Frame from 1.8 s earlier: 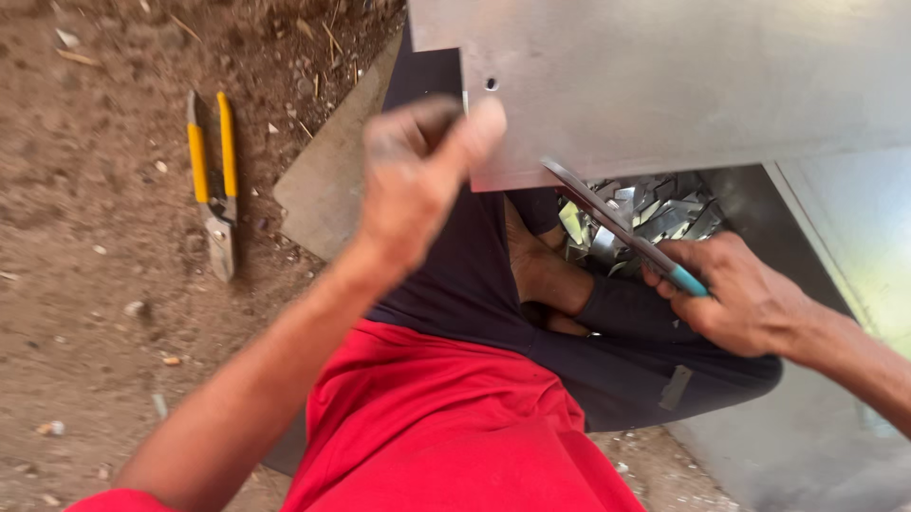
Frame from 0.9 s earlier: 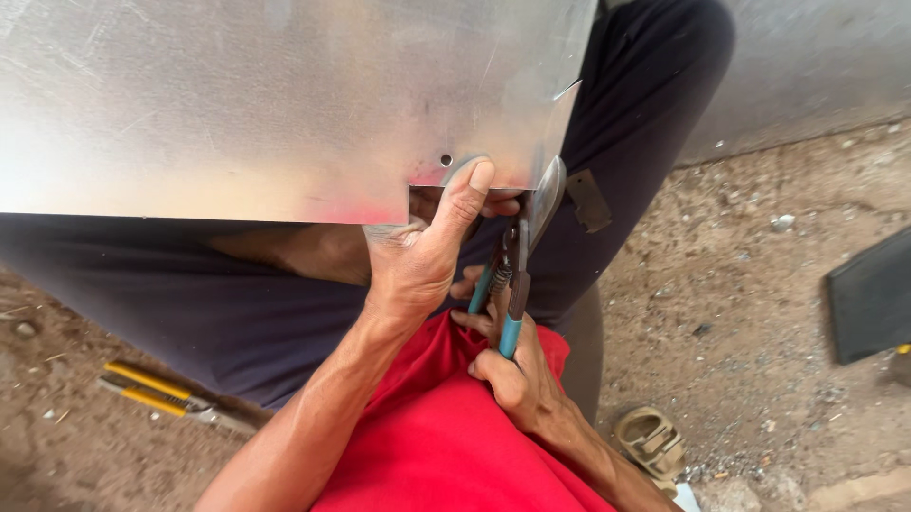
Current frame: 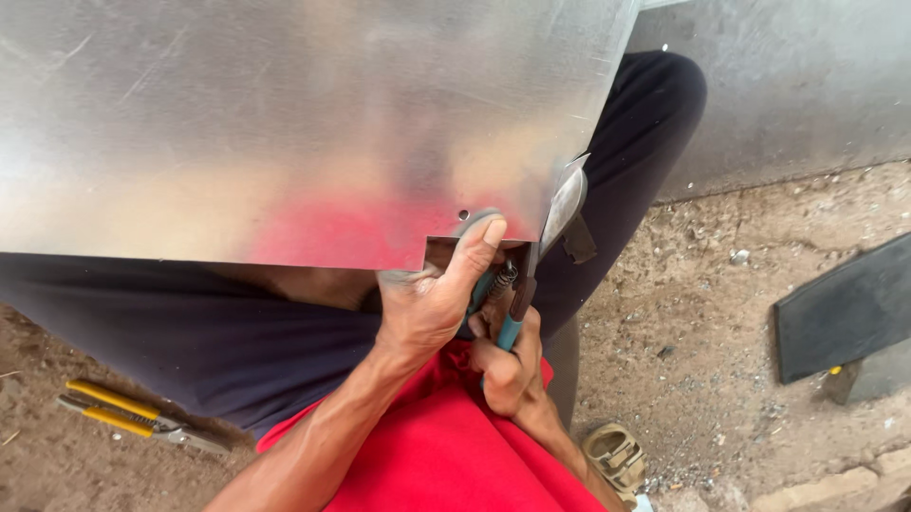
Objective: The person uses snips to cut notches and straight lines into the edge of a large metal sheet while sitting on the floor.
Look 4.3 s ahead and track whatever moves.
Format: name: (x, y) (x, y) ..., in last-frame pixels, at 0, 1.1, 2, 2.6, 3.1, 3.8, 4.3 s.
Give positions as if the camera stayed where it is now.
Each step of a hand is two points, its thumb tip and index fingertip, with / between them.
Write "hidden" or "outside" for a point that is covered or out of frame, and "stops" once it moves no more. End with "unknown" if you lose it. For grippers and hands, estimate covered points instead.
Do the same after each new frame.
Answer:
large metal sheet: (313, 125) (99, 157) (115, 178) (80, 208) (68, 205) (78, 194) (70, 179)
teal-handled snips: (527, 270) (423, 190) (397, 154) (366, 193) (384, 178) (359, 249) (359, 211)
left hand: (492, 232)/(490, 221) (225, 289)/(216, 254) (187, 262)/(205, 234) (174, 258)/(169, 245) (137, 275)/(138, 264) (177, 263)/(173, 253) (165, 296)/(163, 280)
right hand: (484, 342)/(478, 328) (476, 262)/(439, 230) (449, 234)/(427, 197) (395, 275)/(389, 261) (434, 226)/(414, 195) (358, 371)/(343, 308) (398, 288)/(370, 258)

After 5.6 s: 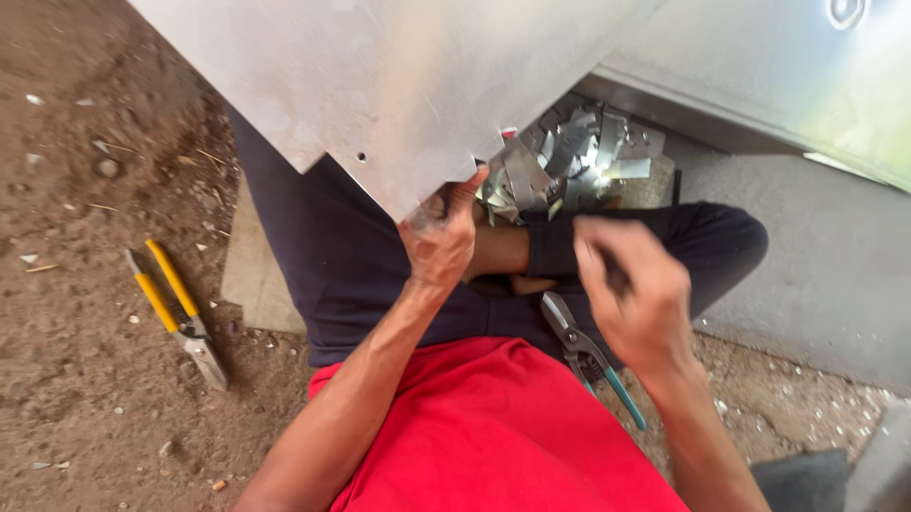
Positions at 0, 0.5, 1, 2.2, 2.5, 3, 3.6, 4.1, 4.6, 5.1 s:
large metal sheet: (399, 78) outside outside outside outside outside (904, 145) (861, 100) (783, 134) (639, 154)
small dark notched metal gauge: (631, 292) (631, 292) (631, 292) (631, 292) (631, 292) (631, 292) (631, 292) (631, 292) (631, 292) (628, 317)
left hand: (481, 174)/(471, 175) (488, 194)/(488, 181) (482, 201)/(488, 187) (756, 316)/(841, 270) outside outside outside outside outside/(621, 2) (390, 215)/(389, 221)
right hand: (585, 247)/(587, 228) (513, 142)/(532, 144) (546, 185)/(566, 163) (416, 253)/(407, 204) (365, 24)/(321, 44) (465, 30)/(472, 98) (733, 361)/(715, 356) (703, 336)/(696, 336) (653, 413)/(654, 406) (720, 418)/(718, 407)

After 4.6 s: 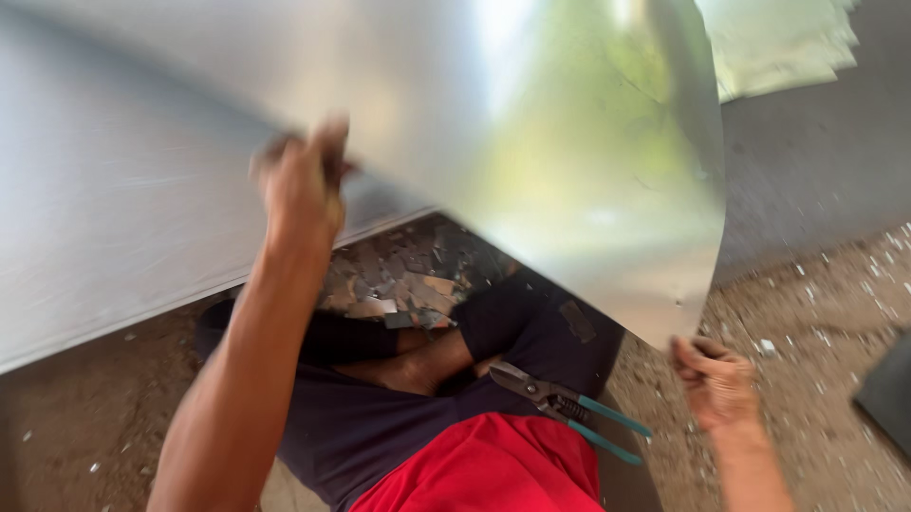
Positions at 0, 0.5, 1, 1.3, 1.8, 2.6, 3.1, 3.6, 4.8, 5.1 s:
large metal sheet: (484, 114) (389, 206) (360, 207) (380, 189) (348, 160) (388, 191) (394, 196) (401, 195) (396, 206) (404, 210)
small dark notched metal gauge: (576, 321) (584, 310) (589, 301) (658, 213) (585, 231) (646, 283) (548, 275) (550, 267) (608, 266) (618, 266)
left hand: (334, 120)/(319, 141) (297, 350)/(301, 354) (371, 311)/(356, 317) (491, 250)/(536, 183) (489, 285)/(515, 203) (501, 311)/(536, 216) (501, 280)/(548, 210) (512, 303)/(556, 205) (502, 290)/(541, 205) (531, 319)/(537, 246)
right hand: (684, 346)/(685, 338) (716, 312)/(712, 303) (587, 315)/(607, 302) (649, 229)/(659, 216) (620, 236)/(594, 237) (641, 307)/(647, 291) (566, 285)/(572, 274) (559, 278)/(569, 265) (593, 250)/(601, 243) (623, 281)/(638, 256)

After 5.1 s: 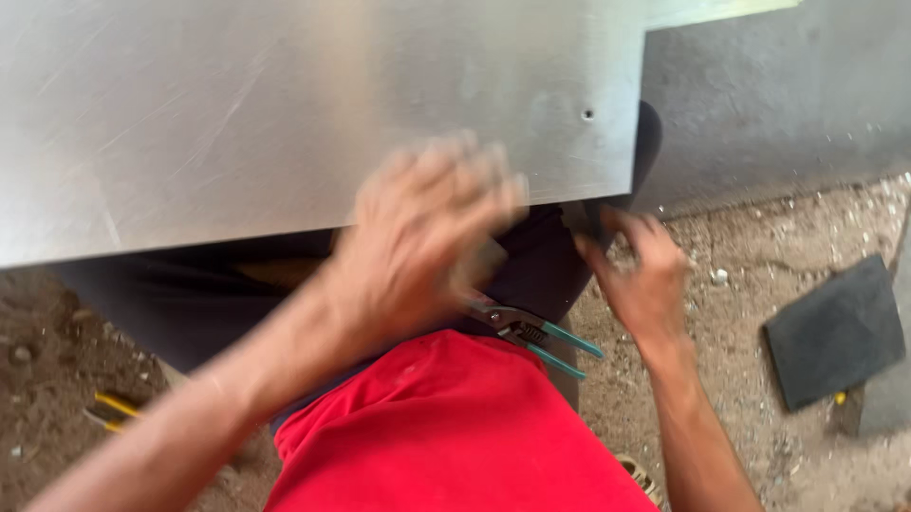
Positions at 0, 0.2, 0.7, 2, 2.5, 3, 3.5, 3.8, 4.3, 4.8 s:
large metal sheet: (313, 114) (313, 143) (257, 226) (203, 269) (297, 190) (361, 180) (342, 145) (331, 137) (301, 129) (279, 121)
teal-handled snips: (524, 329) (512, 329) (560, 353) (377, 320) (526, 311) (539, 299) (536, 270) (538, 258) (555, 256) (561, 284)
left hand: (473, 285)/(495, 196) (483, 223)/(484, 217) (213, 319)/(213, 318) (218, 375)/(245, 358) (461, 241)/(478, 237) (488, 241)/(494, 224) (486, 244)/(492, 233) (479, 247)/(486, 237) (487, 263)/(489, 243) (566, 156)/(561, 134)
right hand: (582, 241)/(606, 215) (567, 359)/(567, 325) (588, 357)/(584, 347) (517, 308)/(517, 301) (505, 414)/(482, 352) (511, 388)/(499, 348) (511, 358)/(496, 337) (503, 331)/(486, 316) (549, 295)/(539, 295) (552, 350)/(550, 344)

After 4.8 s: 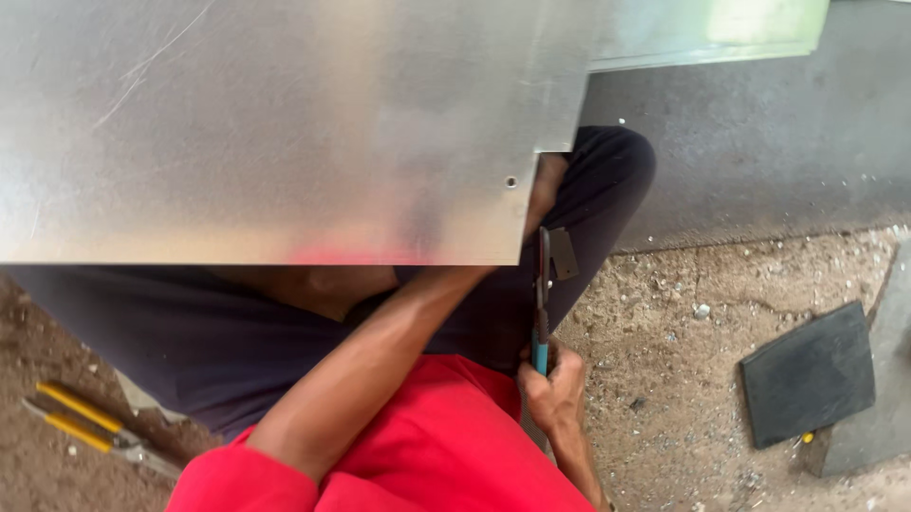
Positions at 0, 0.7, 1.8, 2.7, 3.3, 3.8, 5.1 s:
large metal sheet: (285, 131) (270, 124) (413, 109) (198, 219) (191, 225) (176, 233) (312, 161)
teal-handled snips: (542, 306) (579, 310) (597, 240) (413, 315) (392, 310) (376, 314) (516, 282)
left hand: (556, 187)/(552, 165) (461, 250)/(449, 209) (594, 190)/(590, 179) (265, 332)/(253, 303) (248, 348)/(225, 288) (245, 359)/(261, 326) (488, 221)/(499, 210)
right hand: (529, 368)/(528, 362) (548, 370)/(542, 359) (546, 309)/(528, 293) (469, 368)/(420, 316) (433, 357)/(433, 341) (415, 352)/(415, 346) (494, 364)/(479, 334)

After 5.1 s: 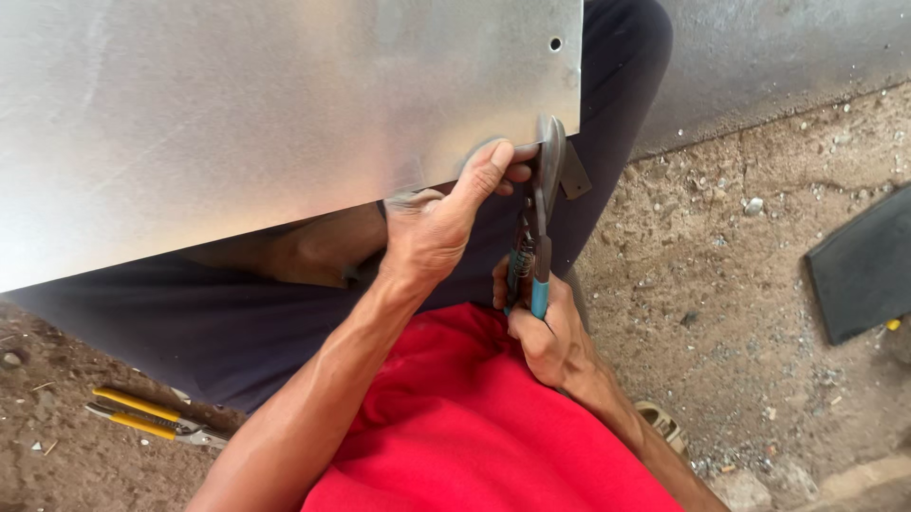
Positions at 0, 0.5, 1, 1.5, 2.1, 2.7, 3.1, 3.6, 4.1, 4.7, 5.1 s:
large metal sheet: (278, 111) (277, 119) (308, 110) (287, 90) (273, 101) (246, 109) (221, 103) (242, 100) (248, 86) (253, 78) (250, 85)
teal-handled snips: (538, 225) (533, 237) (569, 234) (533, 198) (566, 215) (477, 220) (541, 258) (531, 273) (544, 268) (538, 266) (549, 265)
left hand: (500, 155)/(510, 140) (441, 177)/(458, 169) (475, 170)/(486, 162) (488, 152)/(493, 141) (453, 155)/(467, 151) (455, 157)/(454, 142) (511, 127)/(516, 131) (492, 166)/(492, 163) (566, 136)/(555, 135) (548, 159)/(521, 126) (550, 153)/(548, 141)
right hand: (524, 318)/(503, 287) (554, 329)/(527, 290) (588, 323)/(561, 295) (508, 306)/(497, 276) (610, 283)/(598, 275) (449, 324)/(438, 285) (546, 319)/(547, 299) (533, 338)/(528, 332) (543, 336)/(537, 327) stops

